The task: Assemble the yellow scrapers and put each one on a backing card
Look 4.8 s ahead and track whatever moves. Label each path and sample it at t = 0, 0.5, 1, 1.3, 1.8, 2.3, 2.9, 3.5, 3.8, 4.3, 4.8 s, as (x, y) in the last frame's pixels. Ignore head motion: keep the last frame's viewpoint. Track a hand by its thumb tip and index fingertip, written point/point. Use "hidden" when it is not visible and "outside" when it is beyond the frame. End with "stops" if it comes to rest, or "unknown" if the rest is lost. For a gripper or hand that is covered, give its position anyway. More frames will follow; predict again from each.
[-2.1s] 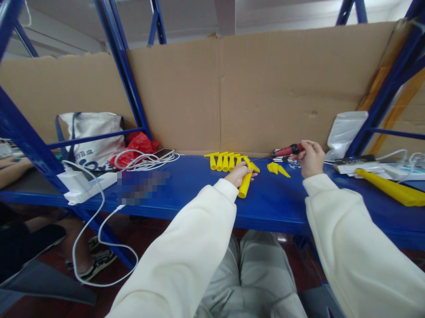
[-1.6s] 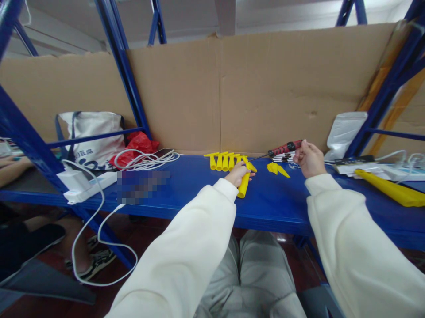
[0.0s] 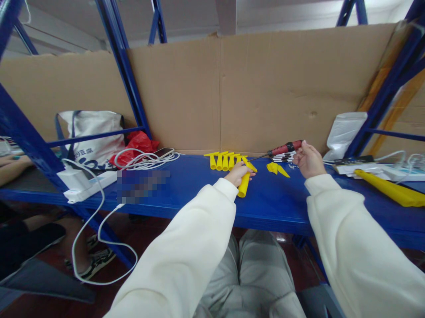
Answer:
red and black screwdriver: (284, 149) (284, 149) (284, 152) (284, 149) (284, 153) (283, 148) (282, 149) (283, 151) (285, 152) (285, 158) (278, 167)
right hand: (299, 137)/(302, 147) (300, 135)/(299, 146) (300, 136)/(301, 147) (301, 134)/(299, 146) (300, 135)/(301, 149) (300, 135)/(302, 149) (298, 135)/(297, 146) (298, 137)/(303, 150) (303, 138)/(309, 150) (300, 143)/(308, 151) (282, 160)/(287, 162)

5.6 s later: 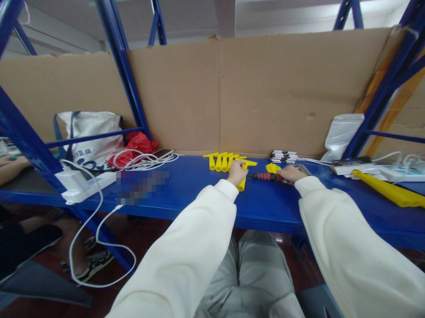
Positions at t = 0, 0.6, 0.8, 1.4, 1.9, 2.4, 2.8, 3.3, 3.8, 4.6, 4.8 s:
black and white backing card: hidden hidden hidden (277, 153) (277, 155) (276, 155) (270, 145) (254, 156) (256, 151) (253, 164) (250, 161)
left hand: (247, 170)/(248, 163) (245, 169)/(248, 166) (245, 170)/(249, 166) (246, 169)/(250, 165) (244, 168)/(248, 164) (244, 168)/(249, 165) (244, 166)/(248, 163) (249, 152)/(252, 158) (245, 160)/(247, 161) (246, 167)/(250, 163) (247, 163)/(249, 159)
right hand: (276, 175)/(281, 176) (280, 169)/(283, 174) (285, 164)/(284, 167) (278, 155)/(276, 150) (275, 155)/(273, 156) (276, 154)/(275, 159) (272, 146)/(270, 148) (255, 159)/(251, 160) (251, 160)/(249, 159) (254, 167)/(251, 166) (253, 164)/(250, 162)

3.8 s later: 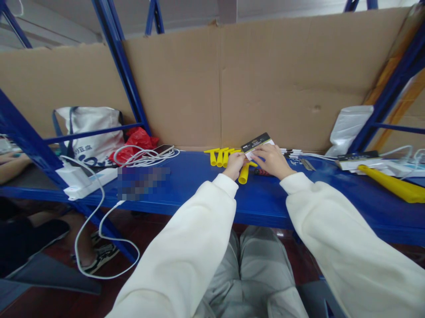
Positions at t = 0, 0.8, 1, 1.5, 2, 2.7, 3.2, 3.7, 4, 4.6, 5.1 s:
yellow scraper: (244, 174) (244, 174) (244, 174) (244, 174) (244, 174) (243, 171) (232, 160) (232, 156) (234, 155) (236, 155) (258, 163)
black and white backing card: (258, 146) (254, 159) (252, 157) (250, 150) (252, 148) (259, 142) (262, 143) (256, 147) (253, 149) (252, 149) (248, 150)
left hand: (247, 156)/(248, 156) (247, 163)/(251, 158) (249, 158)/(250, 155) (240, 156)/(243, 150) (239, 156)/(240, 149) (249, 164)/(247, 156) (227, 147)/(228, 146) (222, 148)/(221, 148) (227, 147)/(228, 146) (228, 147)/(228, 146) (239, 141)/(241, 141)
right hand: (253, 155)/(251, 154) (256, 162)/(253, 162) (255, 159)/(251, 157) (258, 152)/(256, 150) (259, 151)/(261, 153) (265, 146)/(269, 151) (271, 140)/(275, 145) (265, 144)/(268, 149) (262, 148)/(263, 152) (262, 149)/(262, 153) (260, 150)/(260, 153)

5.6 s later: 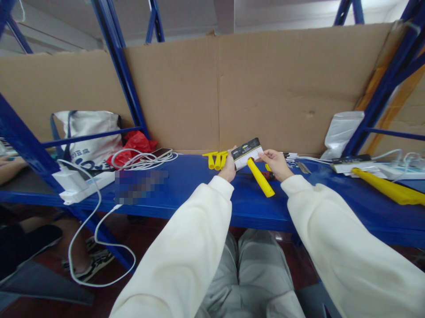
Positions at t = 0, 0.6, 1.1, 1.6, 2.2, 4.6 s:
right hand: (257, 153)/(259, 156) (258, 149)/(264, 155) (254, 153)/(261, 157) (247, 165)/(254, 163) (251, 168)/(243, 165) unknown

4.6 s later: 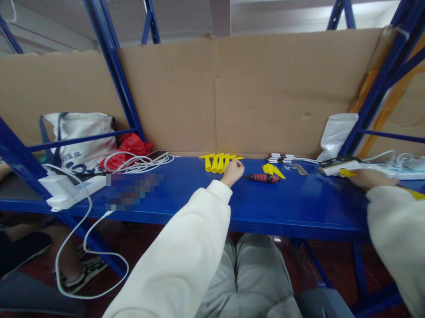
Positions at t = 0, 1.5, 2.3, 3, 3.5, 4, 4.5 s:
yellow scraper handle: (233, 159) (253, 161) (258, 165) (248, 167) (245, 170) stops
left hand: (241, 167)/(243, 167) (242, 162)/(244, 159) (252, 175)/(253, 167) (247, 171)/(245, 166) (248, 172)/(244, 168) stops

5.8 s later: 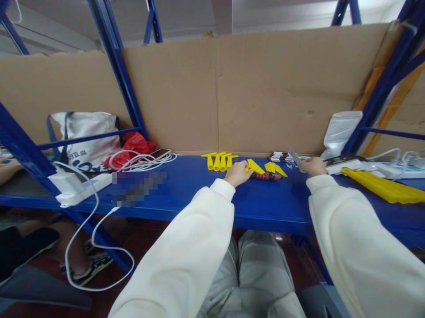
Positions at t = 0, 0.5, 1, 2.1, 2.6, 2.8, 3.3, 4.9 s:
metal scraper blade: (296, 159) (260, 160) (257, 164) (253, 163) (254, 161) (257, 159) (262, 155) (266, 169)
left hand: (251, 171)/(248, 167) (251, 170)/(247, 161) (250, 171)/(245, 158) (248, 169)/(244, 159) (249, 168)/(246, 156) (249, 166)/(246, 153) (253, 168)/(253, 158) (256, 171)/(263, 166)
right hand: (297, 161)/(298, 164) (272, 166)/(272, 167) (267, 169)/(269, 169) (261, 166)/(261, 168) (260, 166)/(263, 168) (259, 164)/(263, 166) (258, 159)/(262, 161) (259, 160)/(262, 163)

